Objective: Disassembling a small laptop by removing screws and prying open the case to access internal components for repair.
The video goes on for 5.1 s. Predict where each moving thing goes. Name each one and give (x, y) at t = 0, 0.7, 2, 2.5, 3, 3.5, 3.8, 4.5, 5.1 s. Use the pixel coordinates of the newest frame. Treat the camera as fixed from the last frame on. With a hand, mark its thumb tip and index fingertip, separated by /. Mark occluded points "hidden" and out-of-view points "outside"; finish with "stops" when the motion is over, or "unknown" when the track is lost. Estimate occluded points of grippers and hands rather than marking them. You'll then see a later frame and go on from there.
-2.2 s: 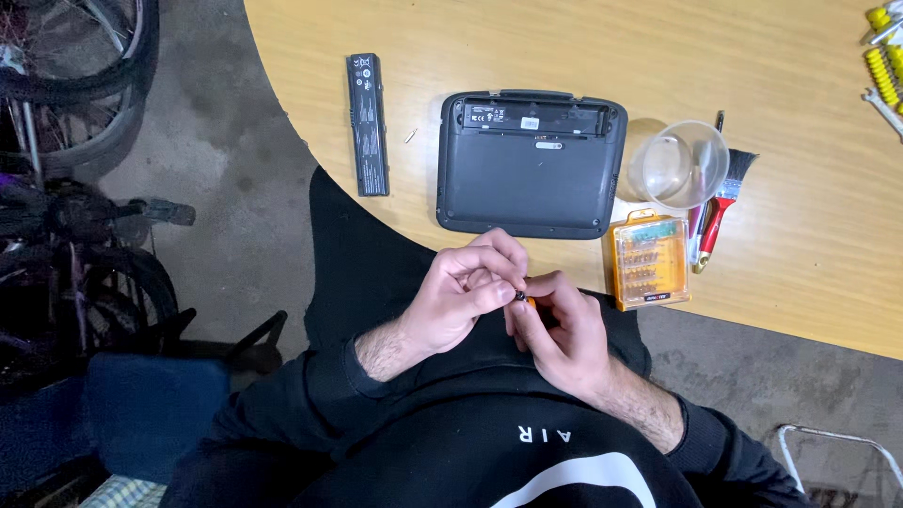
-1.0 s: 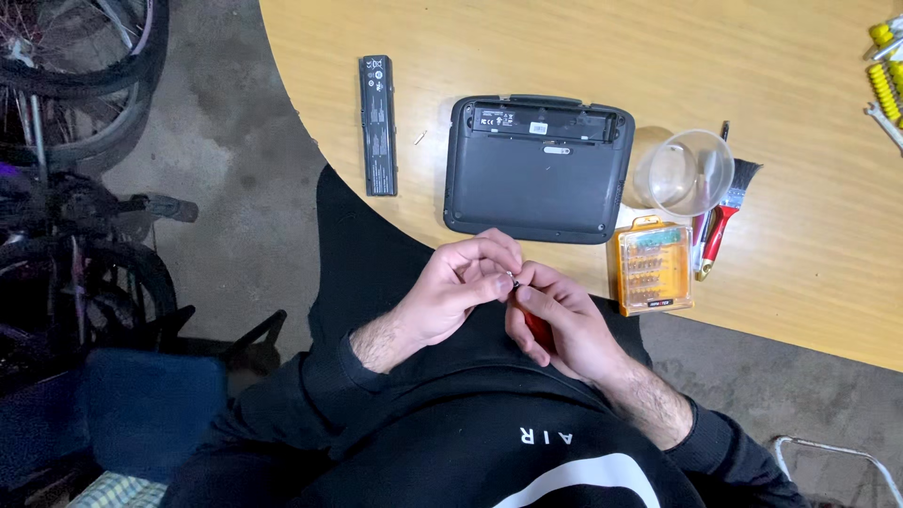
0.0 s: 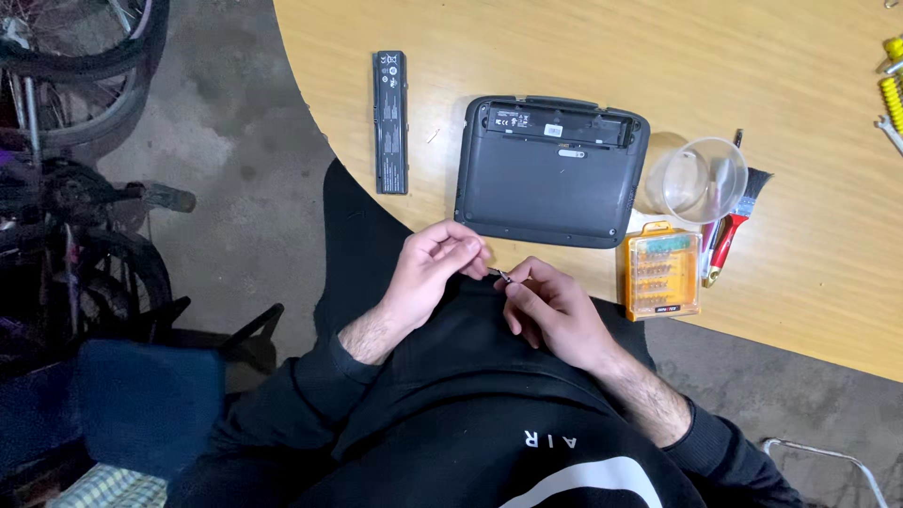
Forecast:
yellow bit case with clear lid: (663, 274) (663, 274) (684, 271) (673, 275) (567, 238) (563, 202) (582, 211) (591, 211) (590, 210)
red and orange precision screwdriver: (509, 282) (514, 280) hidden hidden hidden (609, 253) (652, 274) hidden hidden
left hand: (478, 244)/(484, 245) (499, 268)/(507, 258) (525, 269)/(527, 258) (527, 276)/(524, 270) (522, 251)/(518, 244) (502, 220)/(498, 216) (509, 221)/(505, 217) (523, 218)/(530, 215) (540, 221)/(545, 219)
right hand: (510, 287)/(503, 294) (515, 280)/(503, 290) (639, 285)/(690, 290) (630, 300)/(682, 296) (543, 271)/(587, 246) (540, 257)/(601, 252) (572, 266)/(652, 243) (571, 267)/(656, 234) (572, 268)/(656, 227)

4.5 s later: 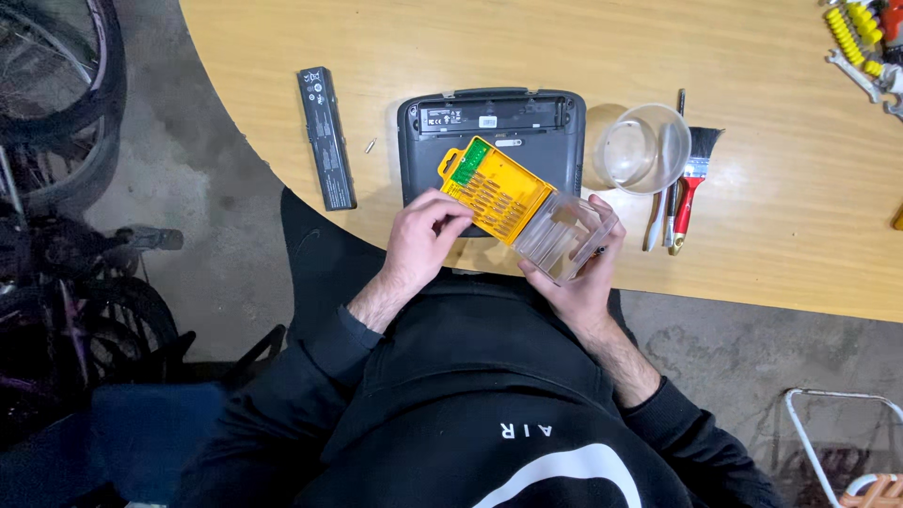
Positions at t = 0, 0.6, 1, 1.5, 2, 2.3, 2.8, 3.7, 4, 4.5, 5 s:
yellow bit case with clear lid: (516, 203) (517, 202) (518, 201) (501, 196) (472, 186) (468, 187) (467, 188) (465, 188) (465, 190) (469, 219) (490, 249)
red and orange precision screwdriver: hidden hidden hidden (566, 245) (504, 192) (494, 192) (487, 193) hidden hidden (503, 225) (533, 261)
left hand: (465, 216)/(470, 212) (485, 216)/(488, 213) (489, 215)/(490, 211) (451, 203)/(452, 206) (442, 206)/(434, 182) (433, 192)/(436, 186) (438, 188)/(438, 189) (437, 193)/(441, 185) (440, 185)/(440, 175) (437, 210)/(445, 203) (481, 261)/(485, 235)
right hand: (520, 258)/(597, 213) (519, 260)/(595, 207) (519, 258)/(584, 210) (505, 252)/(557, 223) (466, 215)/(499, 191) (467, 223)/(495, 190) (465, 231)/(489, 196) (471, 230)/(483, 196) (475, 230)/(484, 197) (472, 255)/(492, 226) (475, 285)/(524, 268)

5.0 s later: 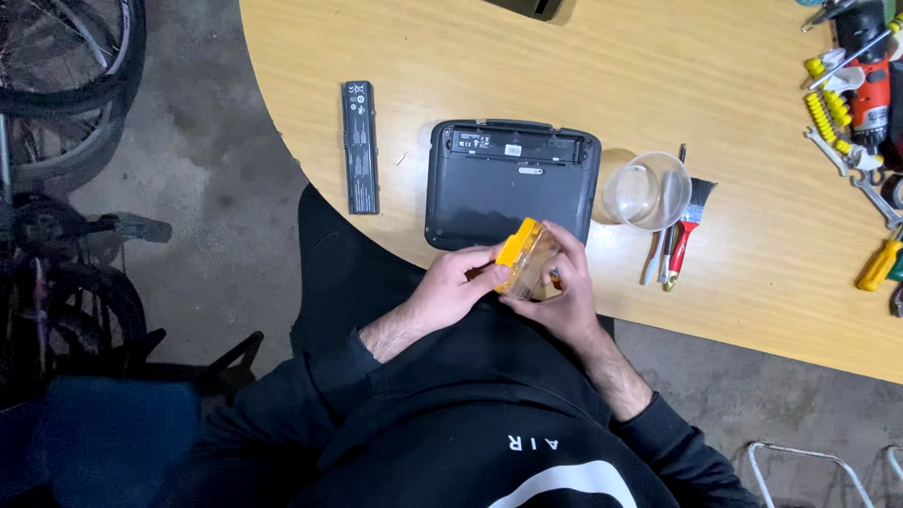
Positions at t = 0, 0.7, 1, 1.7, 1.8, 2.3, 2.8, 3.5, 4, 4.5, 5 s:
small gray and white laptop: (512, 188) (512, 188) (512, 188) (512, 188) (512, 188) (512, 188) (512, 188) (512, 188) (512, 188) (516, 187) (504, 205)
yellow bit case with clear lid: (526, 260) (625, 281) (619, 272) (642, 278) stops
red and orange precision screwdriver: (555, 279) (648, 294) (641, 283) (621, 289) (588, 292) (540, 291) (499, 292) (496, 286) (507, 290) (589, 245) (610, 262)
small metal screwdriver bit: (401, 158) (401, 158) (401, 158) hidden hidden hidden hidden (476, 271) (477, 272) hidden hidden
left hand: (510, 273)/(514, 251) (506, 279)/(513, 259) (506, 284)/(513, 269) (413, 178)/(413, 175) (402, 176)/(400, 161) (387, 175)/(384, 175) (443, 254)/(454, 242) (472, 266)/(477, 259) (476, 272)/(479, 265) (418, 230)/(418, 209) (419, 250)/(415, 224)
right hand: (497, 297)/(546, 285) (592, 301)/(640, 305) (587, 291)/(636, 295) (574, 296)/(613, 300) (557, 292)/(584, 303) (526, 296)/(537, 299) (499, 299)/(485, 307) (488, 296)/(487, 281) (490, 293)/(489, 277) (588, 250)/(579, 253) (613, 266)/(595, 272)

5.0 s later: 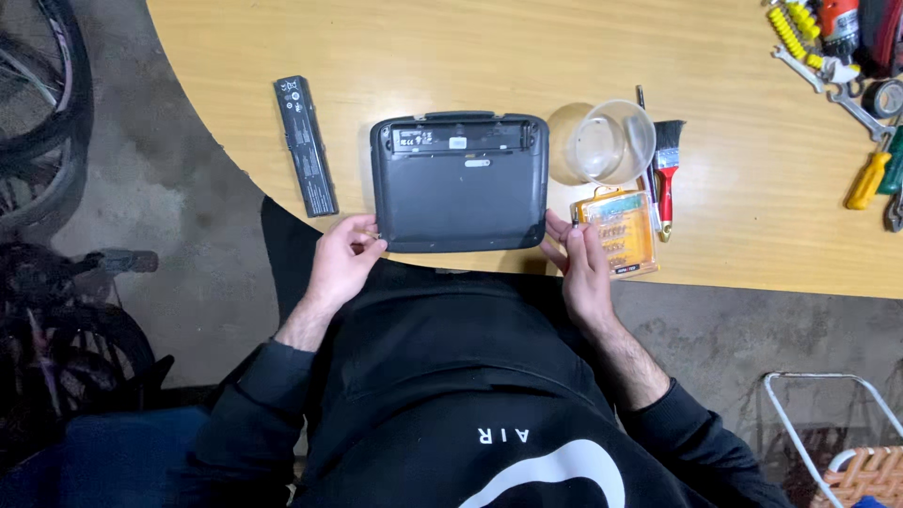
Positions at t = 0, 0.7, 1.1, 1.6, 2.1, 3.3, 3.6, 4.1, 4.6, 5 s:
small gray and white laptop: (460, 183) (453, 206) (452, 206) (453, 216) (427, 214) (442, 223) (442, 222) (449, 218) (436, 167) (437, 161)
red and orange precision screwdriver: (576, 226) (567, 240) (560, 240) (552, 241) (489, 221) (554, 231) (559, 236) (565, 248) (555, 257) (557, 240)
small metal screwdriver bit: hidden hidden hidden hidden (470, 198) (568, 201) hidden hidden hidden hidden
left hand: (382, 245)/(374, 218) (410, 226)/(376, 170) (443, 247)/(440, 206) (404, 240)/(373, 208) (403, 303)/(381, 217) (408, 293)/(429, 213) (410, 294)/(454, 210) (406, 274)/(430, 215) (340, 40)/(339, 45) (422, 187)/(403, 165)
right hand: (579, 230)/(562, 239) (565, 244)/(557, 249) (554, 242)/(547, 245) (531, 245)/(544, 214) (469, 237)/(472, 208) (536, 225)/(552, 228) (534, 233)/(553, 238) (557, 241)/(550, 249) (518, 261)/(549, 255) (516, 260)/(551, 252)

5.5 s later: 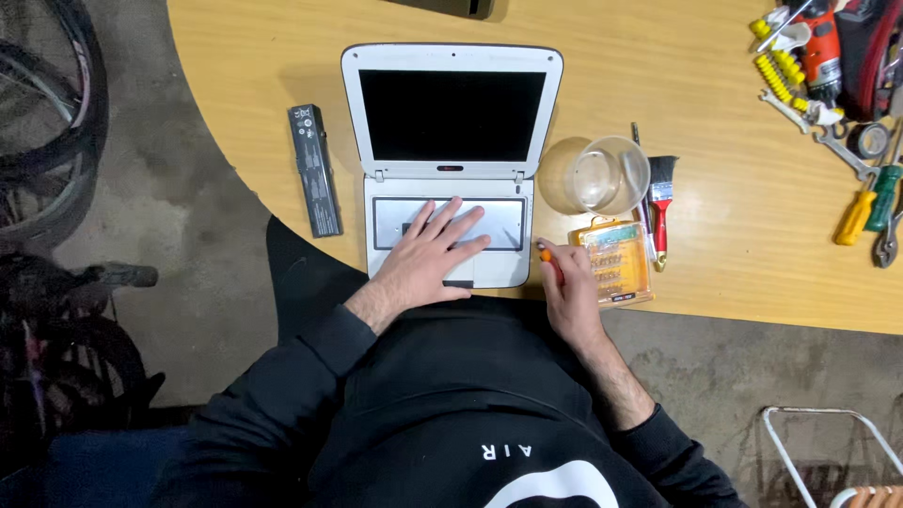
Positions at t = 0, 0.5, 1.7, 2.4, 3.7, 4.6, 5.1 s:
red and orange precision screwdriver: (546, 257) (556, 232) (525, 218) (526, 211) (530, 225) (559, 241) (560, 246)
left hand: (470, 294)/(494, 238) (501, 279)/(505, 244) (499, 279)/(507, 241) (500, 280)/(506, 242) (500, 279)/(512, 230) (498, 272)/(504, 234) (495, 260)/(499, 233)
right hand: (550, 262)/(539, 245) (544, 230)/(556, 222) (523, 217)/(526, 206) (522, 211)/(535, 201) (522, 228)/(518, 206) (540, 245)/(552, 230) (544, 245)/(556, 244)

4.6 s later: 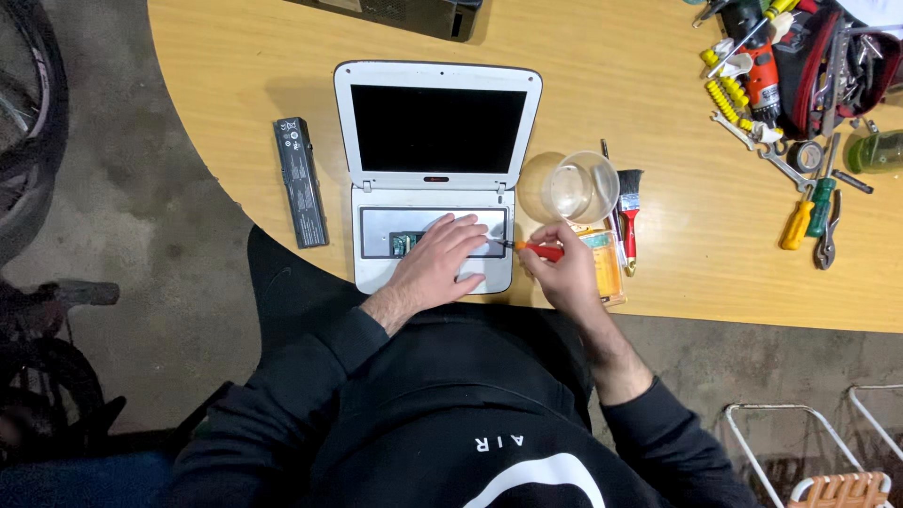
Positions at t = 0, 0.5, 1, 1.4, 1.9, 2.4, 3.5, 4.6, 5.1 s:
red and orange precision screwdriver: (539, 250) (539, 255) (537, 258) (516, 256) (507, 266) (508, 271) (543, 275) (536, 240) (536, 238)
small metal screwdriver bit: (498, 241) (510, 234) (503, 235) (498, 245) (475, 251) (486, 260) hidden (512, 215) (513, 214)
left hand: (482, 280)/(487, 243) (479, 268)/(483, 243) (479, 269)/(482, 242) (478, 260)/(481, 238) (478, 255)/(480, 243) stops
right hand: (522, 253)/(533, 239) (524, 254)/(536, 252) (521, 253)/(535, 254) (520, 256)/(530, 255) (501, 264)/(513, 260) (512, 267)/(523, 269) (518, 271)/(526, 264) (518, 228)/(528, 227) (519, 228)/(528, 228)

